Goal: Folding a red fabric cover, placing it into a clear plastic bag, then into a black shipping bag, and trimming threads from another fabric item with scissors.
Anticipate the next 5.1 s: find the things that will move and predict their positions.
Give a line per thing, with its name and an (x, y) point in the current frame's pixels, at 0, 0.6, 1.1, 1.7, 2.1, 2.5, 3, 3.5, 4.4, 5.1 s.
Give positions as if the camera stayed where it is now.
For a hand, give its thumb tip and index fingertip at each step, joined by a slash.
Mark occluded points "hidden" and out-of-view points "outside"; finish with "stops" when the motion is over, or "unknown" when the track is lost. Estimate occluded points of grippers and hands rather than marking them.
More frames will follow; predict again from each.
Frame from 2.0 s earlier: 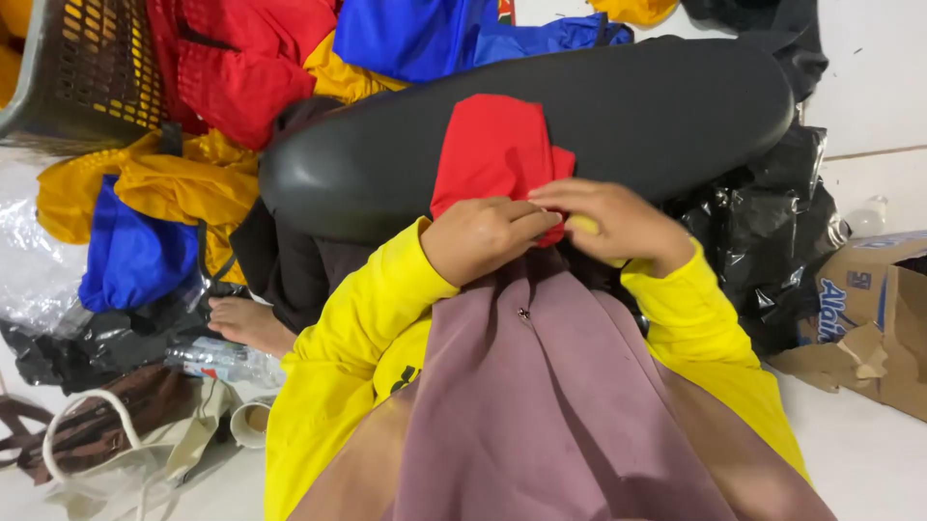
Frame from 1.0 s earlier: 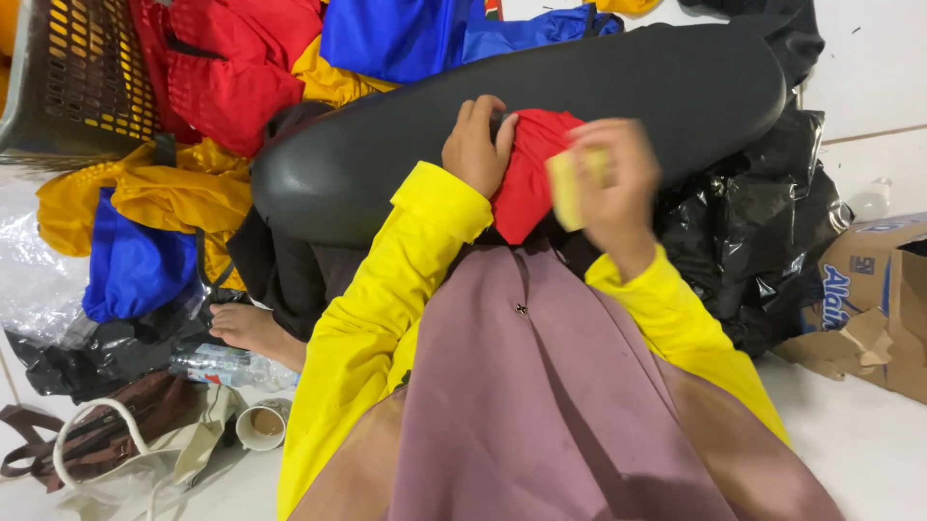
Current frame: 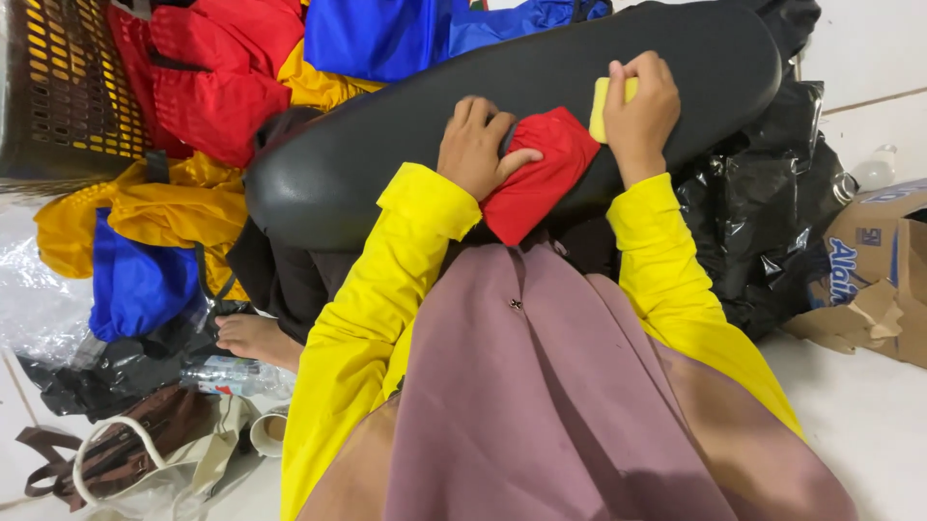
red fabric cover: (542, 171) (561, 129) (449, 151) (432, 153) (444, 169) (459, 174) (477, 168) (437, 149) (448, 124) (436, 129)
yellow sponge: (610, 109) (611, 103) (501, 175) (490, 177) (483, 178) (581, 148) (591, 158) stops
left hand: (540, 153)/(511, 122) (516, 135)/(538, 85) (486, 199)/(497, 191) (471, 212)/(474, 208) (470, 212)/(471, 209) (464, 211)/(468, 214) (452, 188)/(442, 203) (459, 228)/(441, 187) (31, 274)/(9, 285) outside
right hand: (617, 63)/(627, 80) (620, 62)/(620, 80) (470, 147)/(475, 145) (417, 158)/(434, 154) (453, 144)/(460, 144) (559, 112)/(574, 115) (490, 229)/(528, 165) (447, 205)/(479, 124) (458, 149)/(463, 109) (442, 150)/(452, 109)

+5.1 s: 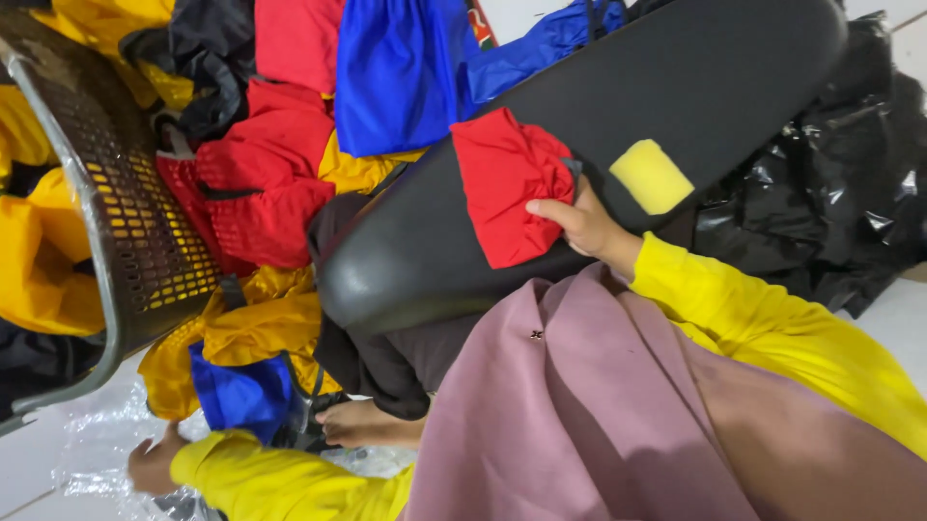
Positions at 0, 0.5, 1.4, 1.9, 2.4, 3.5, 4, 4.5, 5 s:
red fabric cover: (510, 185) (546, 173) (644, 114) (634, 149) (615, 252) (607, 199) (603, 187) (610, 170) (602, 171)
clear plastic bag: hidden (151, 389) (436, 231) (439, 236) (451, 242) (478, 213) (498, 191) (531, 155) (531, 182)
left hand: (53, 448)/(39, 464) (144, 444)/(158, 437) (582, 287)/(535, 230) (513, 243)/(508, 224) (545, 218)/(537, 192) (592, 219)/(588, 190) (569, 233)/(573, 207) (551, 247)/(556, 245) (603, 248)/(625, 236)
right hand: (521, 204)/(521, 162) (561, 194)/(556, 154) (655, 149)/(680, 119) (662, 179)/(673, 136) (627, 257)/(620, 226) (613, 215)/(617, 179) (618, 193)/(628, 166) (641, 180)/(646, 161) (622, 185)/(611, 165)

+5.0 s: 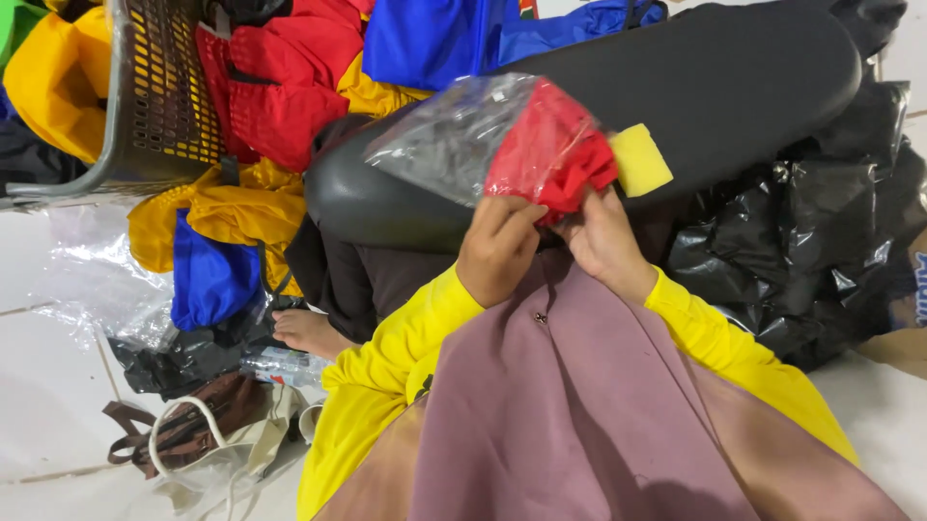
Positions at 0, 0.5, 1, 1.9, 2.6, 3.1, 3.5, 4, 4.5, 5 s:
red fabric cover: (550, 151) (519, 172) (482, 165) (442, 148) (414, 109) (435, 128) (498, 170) (503, 203) (508, 205) (515, 207)
clear plastic bag: (485, 142) (448, 141) (443, 140) (438, 152) (448, 161) (474, 186) (511, 213) (503, 208) (515, 178) (517, 186)
left hand: (527, 217)/(545, 208) (494, 198)/(495, 182) (538, 260)/(533, 226) (506, 255)/(508, 251) (483, 275)/(485, 269) (476, 299)/(438, 264) (462, 231)/(466, 218) (457, 241)/(456, 244) (461, 226)/(437, 204) (469, 229)/(486, 189)
right hand: (570, 172)/(570, 154) (547, 224)/(533, 216) (522, 223)/(513, 205) (492, 212)/(473, 202) (570, 212)/(545, 186) (532, 178)/(538, 178) (570, 246)/(580, 244) (573, 205)/(578, 202) (573, 203)/(590, 181) (575, 198)/(562, 176)

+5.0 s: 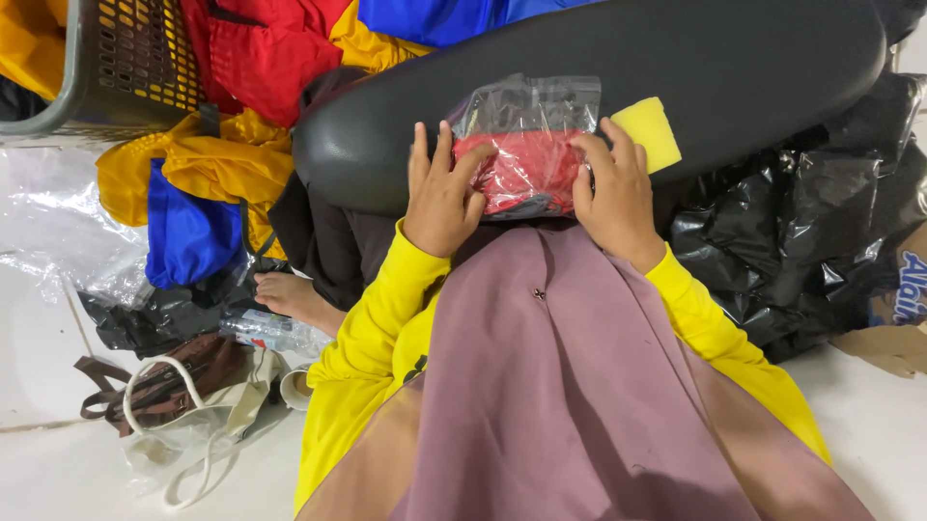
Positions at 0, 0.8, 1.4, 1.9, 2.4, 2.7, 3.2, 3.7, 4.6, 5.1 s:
red fabric cover: (521, 171) (517, 153) (514, 168) (513, 156) (508, 157) (508, 155) (510, 159) (515, 157) (525, 156) (515, 149)
clear plastic bag: (526, 149) (517, 163) (514, 170) (513, 156) (508, 157) (508, 155) (510, 159) (515, 157) (525, 156) (515, 149)
black shipping bag: hidden hidden hidden hidden hidden hidden hidden hidden (159, 312) (172, 165)
left hand: (471, 192)/(493, 150) (449, 181)/(452, 159) (455, 183)/(459, 198) (462, 171)/(457, 187) (326, 164)/(303, 154) (227, 265)/(203, 267) (220, 279)/(206, 286) (218, 278)/(196, 286) (201, 272)/(184, 276) (81, 166)/(100, 179)
right hand: (586, 166)/(575, 141) (591, 188)/(567, 185) (568, 192)/(587, 216) (492, 239)/(474, 200) (493, 215)/(479, 157) (493, 214)/(478, 153) (490, 216)/(476, 159) (494, 213)/(480, 155) (504, 208)/(492, 149) (495, 204)/(483, 145)

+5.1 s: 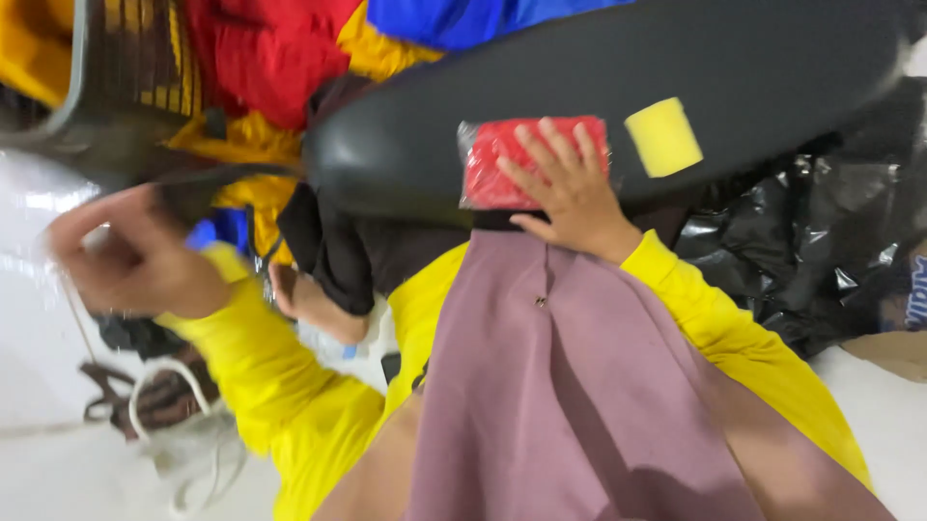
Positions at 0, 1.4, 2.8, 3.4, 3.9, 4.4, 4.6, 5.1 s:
red fabric cover: (532, 162) (646, 107) (715, 136) (555, 163) (544, 135) (536, 176) (539, 185) (572, 129)
clear plastic bag: (532, 162) (651, 101) (720, 130) (547, 162) (536, 133) (533, 176) (534, 184) (567, 126)
black shipping bag: (196, 188) (466, 169) hidden (361, 114) (401, 155) (374, 169) (387, 162) (402, 161)
left hand: (107, 193)/(124, 205) (462, 219)/(480, 164) unknown
right hand: (510, 216)/(500, 159) (667, 125)/(667, 95) (722, 171)/(745, 144) (580, 191)/(572, 147) (567, 173)/(556, 126) (535, 204)/(511, 175) (562, 211)/(540, 173) (588, 161)/(575, 117)

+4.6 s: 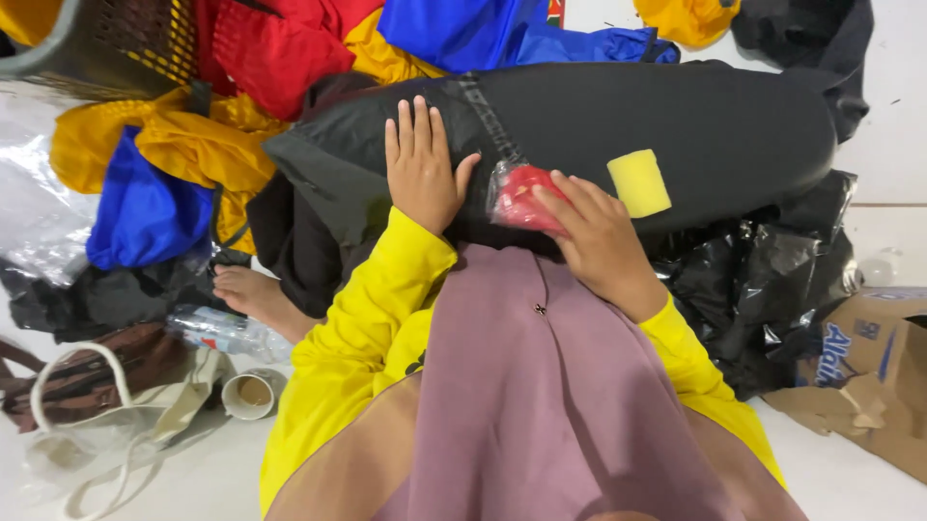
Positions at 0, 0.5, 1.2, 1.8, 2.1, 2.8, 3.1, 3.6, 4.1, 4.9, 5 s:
red fabric cover: (536, 200) (577, 151) (599, 162) (578, 199) (568, 195) (572, 209) (573, 216) (578, 233) hidden hidden hidden
clear plastic bag: (532, 198) (572, 148) (595, 159) (578, 199) (571, 195) (573, 209) (575, 216) (578, 233) hidden hidden hidden
black shipping bag: (388, 156) (407, 156) (430, 152) (444, 170) (444, 167) (424, 156) (426, 157) (565, 250) (624, 92) (511, 203) (511, 207)
left hand: (476, 152)/(437, 108) (476, 168)/(486, 134) (503, 164)/(518, 125) (530, 195)/(530, 140) (545, 203)/(543, 143) (534, 251)/(545, 203) (504, 245)/(505, 240) (488, 214)/(528, 212) (510, 100)/(551, 99) (483, 261)/(509, 249) (482, 266)/(504, 254)
right hand: (553, 228)/(539, 188) (586, 182)/(581, 140) (590, 182)/(568, 151) (573, 243)/(596, 182) (580, 230)/(578, 201) (536, 150)/(545, 116) (539, 148)/(536, 117) (642, 214)/(613, 216) (652, 140)/(685, 142) (563, 281)/(564, 279) (562, 280)/(563, 276)

